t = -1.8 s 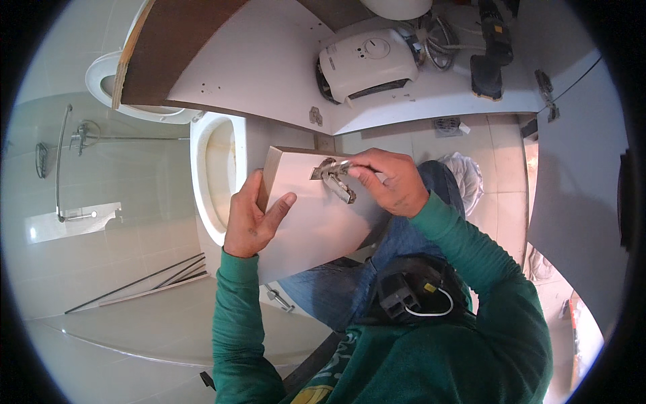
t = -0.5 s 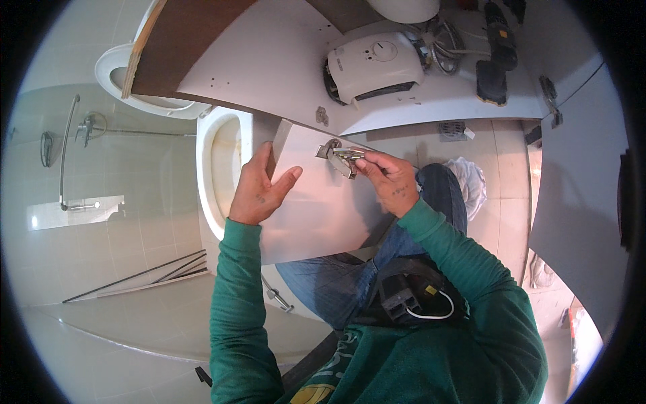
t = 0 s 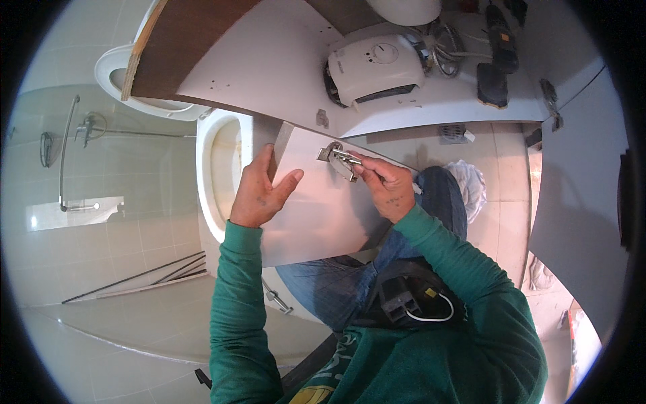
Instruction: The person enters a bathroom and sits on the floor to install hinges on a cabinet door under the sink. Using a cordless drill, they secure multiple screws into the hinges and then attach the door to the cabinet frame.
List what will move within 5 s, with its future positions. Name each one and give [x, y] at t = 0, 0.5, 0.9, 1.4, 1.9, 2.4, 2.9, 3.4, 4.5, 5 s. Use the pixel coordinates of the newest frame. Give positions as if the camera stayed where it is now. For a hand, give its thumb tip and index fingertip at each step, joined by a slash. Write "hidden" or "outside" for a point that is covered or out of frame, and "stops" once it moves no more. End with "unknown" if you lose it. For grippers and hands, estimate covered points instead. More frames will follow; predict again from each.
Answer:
white cabinet door with metal hinges: [319, 197] [314, 197] [315, 198] [315, 200] [306, 209] [284, 217] [282, 223] [282, 231] [304, 211] [306, 212]
left hand: [300, 173]/[284, 154] [302, 171]/[282, 155] [302, 174]/[282, 157] [304, 172]/[286, 155] [304, 161]/[272, 181] [266, 195]/[247, 200] [268, 217]/[244, 219] [274, 233]/[245, 222] [300, 146]/[277, 149] [290, 144]/[267, 153]
right hand: [357, 170]/[352, 157] [364, 170]/[359, 156] [368, 172]/[358, 155] [371, 169]/[360, 151] [359, 183]/[346, 166] [326, 219]/[306, 202] [313, 251]/[299, 227] [316, 264]/[304, 240] [362, 161]/[357, 126] [344, 153]/[339, 129]

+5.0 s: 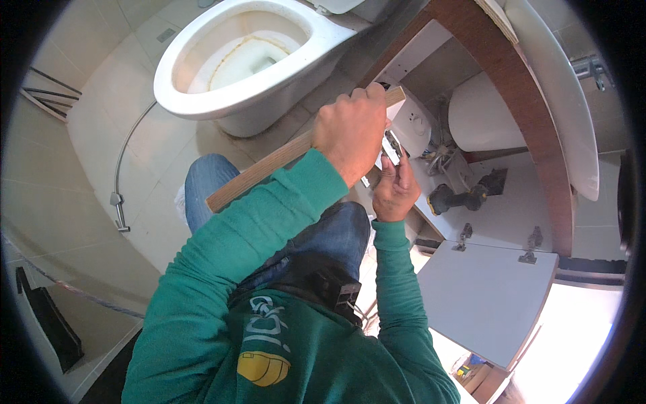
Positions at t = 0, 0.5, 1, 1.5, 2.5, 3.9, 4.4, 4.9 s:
white cabinet door with metal hinges: [308, 162] [300, 159] [303, 165] [306, 169] [301, 163] [313, 159] [311, 149] [289, 153]
left hand: [387, 121]/[368, 103] [381, 120]/[361, 102] [384, 122]/[364, 106] [380, 133]/[372, 111] [368, 131]/[373, 94] [331, 136]/[316, 106] [310, 123]/[270, 113] [280, 124]/[237, 124]
right hand: [386, 158]/[396, 144] [383, 155]/[399, 146] [381, 157]/[397, 156] [384, 163]/[402, 161] [376, 156]/[399, 150] [373, 157]/[387, 147] [379, 182]/[383, 180] [348, 188]/[351, 187]

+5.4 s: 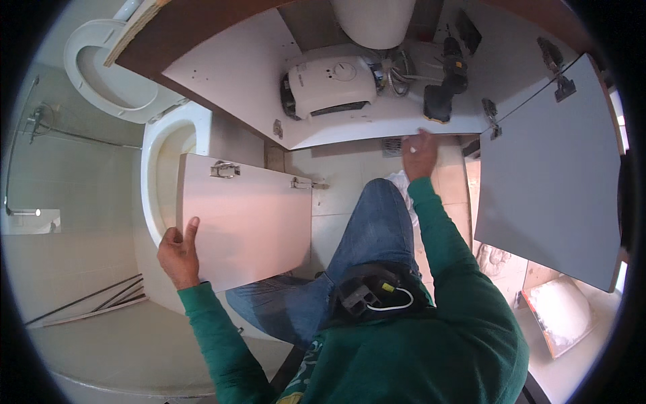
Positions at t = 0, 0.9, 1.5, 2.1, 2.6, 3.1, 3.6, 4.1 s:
white cabinet door with metal hinges: [245, 217] [244, 209] [231, 213] stops
gray and yellow cordless drill: [448, 86] [449, 78] [438, 123] [346, 156] [342, 159] [340, 163] [340, 163] [349, 141]
left hand: [196, 217]/[181, 247] [199, 207]/[164, 206] [322, 153]/[319, 152] [302, 137]/[289, 135] [302, 136]/[282, 135] [302, 137]/[281, 135] [299, 136]/[284, 132] [286, 130]/[282, 130]
right hand: [404, 137]/[419, 128] [432, 85]/[440, 79] [437, 133]/[430, 123] [342, 150]/[330, 150] [341, 152]/[327, 153] [341, 157]/[325, 156] [340, 156]/[326, 156] [342, 144]/[334, 144]

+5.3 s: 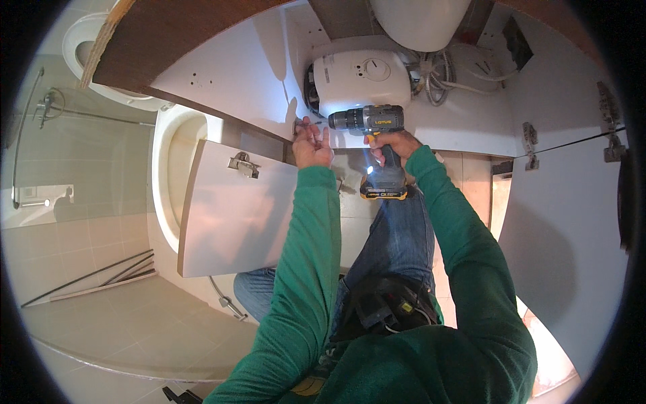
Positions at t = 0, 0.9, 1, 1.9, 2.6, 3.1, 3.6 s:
gray and yellow cordless drill: [382, 144] [383, 147] [390, 155] [377, 170] [364, 169] [369, 165] [377, 151]
left hand: [295, 128]/[297, 122] [294, 126]/[296, 120] [294, 126]/[297, 121] [306, 171]/[315, 169] [299, 188]/[302, 188] [299, 176]/[304, 172] [303, 148]/[305, 149]
right hand: [373, 143]/[367, 142] [376, 150]/[368, 146] [383, 155]/[376, 150] [370, 163]/[361, 159] [359, 161]/[348, 158] [359, 162]/[350, 159] [363, 149]/[361, 151]

